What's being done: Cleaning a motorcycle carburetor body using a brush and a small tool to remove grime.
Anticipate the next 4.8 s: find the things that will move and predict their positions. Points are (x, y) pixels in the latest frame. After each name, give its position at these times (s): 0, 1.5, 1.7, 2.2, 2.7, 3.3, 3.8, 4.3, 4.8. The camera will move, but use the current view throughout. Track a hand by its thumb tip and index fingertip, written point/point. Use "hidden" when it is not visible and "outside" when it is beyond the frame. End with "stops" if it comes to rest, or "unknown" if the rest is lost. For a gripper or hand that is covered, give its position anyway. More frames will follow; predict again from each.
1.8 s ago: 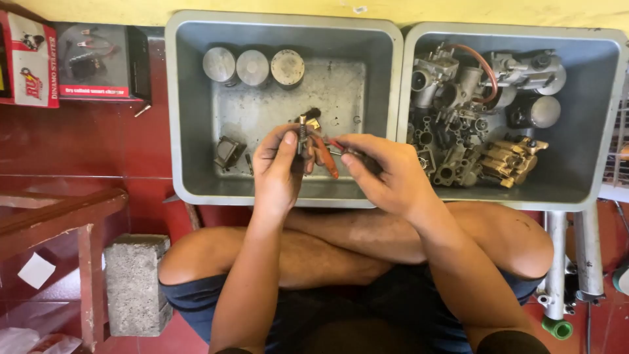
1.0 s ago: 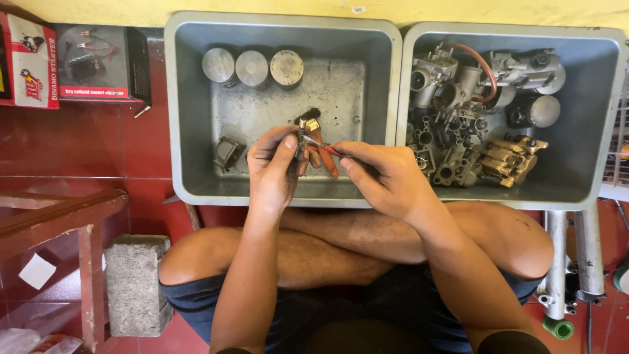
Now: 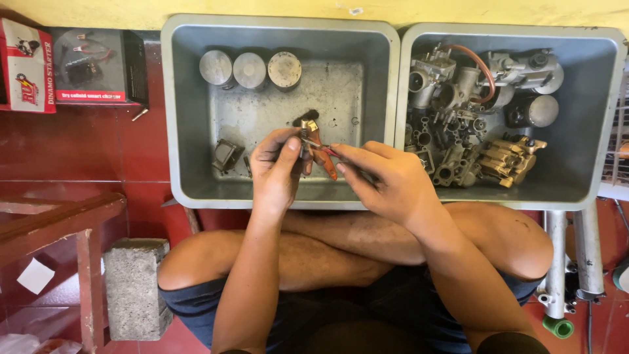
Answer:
left hand: (292, 141)/(298, 131) (303, 145)/(303, 135) (305, 150)/(300, 136) (312, 145)/(304, 132) (322, 149)/(310, 138) (313, 143)/(302, 132) (313, 137)/(303, 129) (304, 132)/(295, 127) (313, 136)/(305, 130)

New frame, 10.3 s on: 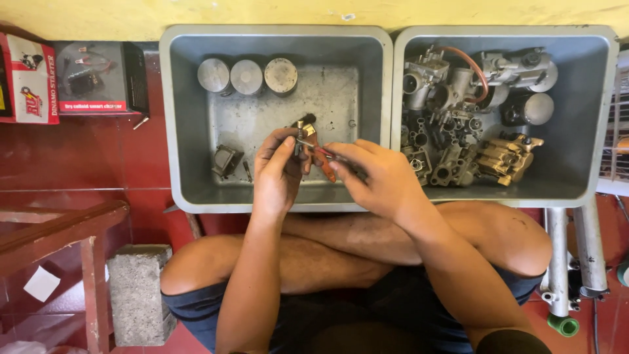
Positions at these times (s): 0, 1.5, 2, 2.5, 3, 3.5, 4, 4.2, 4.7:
left hand: (288, 139)/(296, 132) (284, 136)/(287, 129) (286, 136)/(286, 129) (289, 135)/(289, 130) (288, 137)/(290, 128) (290, 137)/(289, 128) (306, 141)/(302, 125) (316, 144)/(305, 128) (313, 144)/(299, 125)

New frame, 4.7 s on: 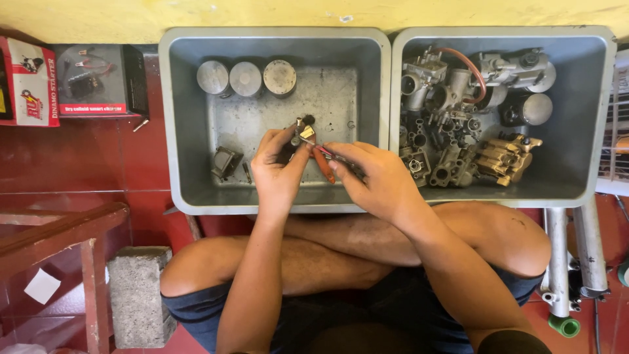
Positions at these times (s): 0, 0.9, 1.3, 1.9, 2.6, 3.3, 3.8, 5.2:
small metal carburetor part: (294, 140) (294, 137) (291, 138) (297, 136) (290, 141) (312, 154) (309, 154) (309, 149)
thin red and dark pick tool: (327, 152) (320, 151) (321, 153) (318, 181) (332, 177) stops
orange-handled paintbrush: (316, 149) (316, 149) (316, 149) (315, 147) (339, 133) (371, 155) (350, 156) (360, 148)
left hand: (312, 144)/(297, 125) (309, 139)/(299, 126) (306, 141)/(295, 124) (293, 138)/(295, 127) (280, 137)/(292, 129) (301, 141)/(315, 136) (300, 137)/(315, 140) (315, 141)/(321, 134)
right hand: (331, 165)/(326, 152) (325, 163)/(319, 150) (324, 162)/(320, 145) (323, 186)/(321, 176) (336, 139)/(335, 124) (344, 149)/(348, 133) (335, 147)/(331, 135) (339, 146)/(343, 148)

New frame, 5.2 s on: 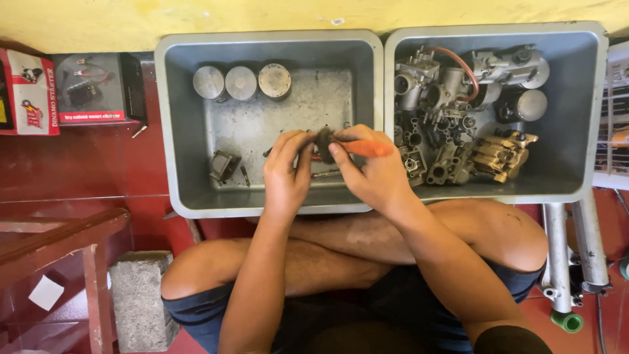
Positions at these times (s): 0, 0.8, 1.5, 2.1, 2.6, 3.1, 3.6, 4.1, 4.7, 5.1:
small metal carburetor part: (305, 149) (303, 138) (307, 143) (310, 144) (304, 143) (311, 143) (307, 146) (312, 143) (311, 142) (317, 145)
orange-handled paintbrush: (352, 147) (364, 140) (390, 133) (357, 146) (367, 146) (364, 146) (360, 145) (359, 150) (388, 138) (382, 134)
left hand: (310, 142)/(316, 135) (307, 143)/(307, 126) (301, 143)/(303, 126) (318, 149)/(316, 135) (315, 146)/(309, 133) (319, 149)/(311, 139) (322, 150)/(314, 141) (319, 150)/(312, 141) (312, 145)/(311, 128) (316, 147)/(318, 130)
right hand: (333, 146)/(338, 148) (333, 149)/(334, 147) (368, 131)/(362, 137) (335, 154)/(346, 161) (340, 149)/(344, 143) (342, 142)/(353, 165) (339, 144)/(343, 148) (339, 149)/(353, 171) (362, 135)/(360, 135) (358, 132)/(357, 150)

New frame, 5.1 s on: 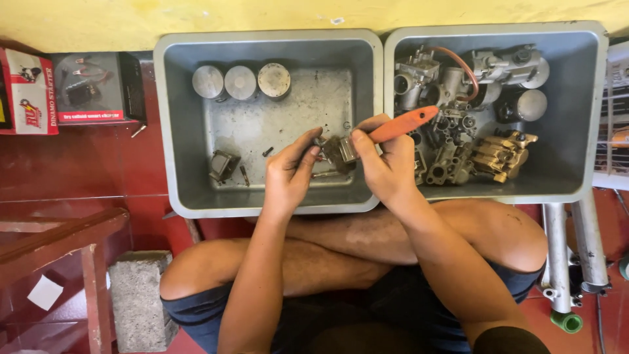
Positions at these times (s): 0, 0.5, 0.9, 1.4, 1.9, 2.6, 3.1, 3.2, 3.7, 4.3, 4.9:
small metal carburetor part: (316, 145) (319, 145) (311, 140) (307, 140) (313, 144) (312, 144) (305, 142) (307, 140) (311, 136) stops
orange-handled paintbrush: (381, 134) (363, 139) (388, 133) (374, 133) (382, 133) (384, 131) (374, 135) (363, 137) (372, 129) (351, 129) (378, 120)
left hand: (315, 147)/(318, 130) (320, 149)/(321, 132) (314, 145)/(313, 131) (307, 145)/(307, 128) (316, 149)/(316, 132) (317, 149)/(315, 135) (308, 146)/(305, 131) (308, 144)/(307, 129) (309, 139)/(309, 123) stops
right hand: (358, 132)/(356, 150) (343, 150)/(345, 154) (369, 129)/(361, 135) (347, 135)/(349, 153) (354, 134)/(355, 159) (356, 136)/(352, 146) (349, 136)/(348, 138) (339, 144)/(343, 147) (349, 130)/(348, 145) (333, 135)/(339, 147) (360, 116)/(356, 126)

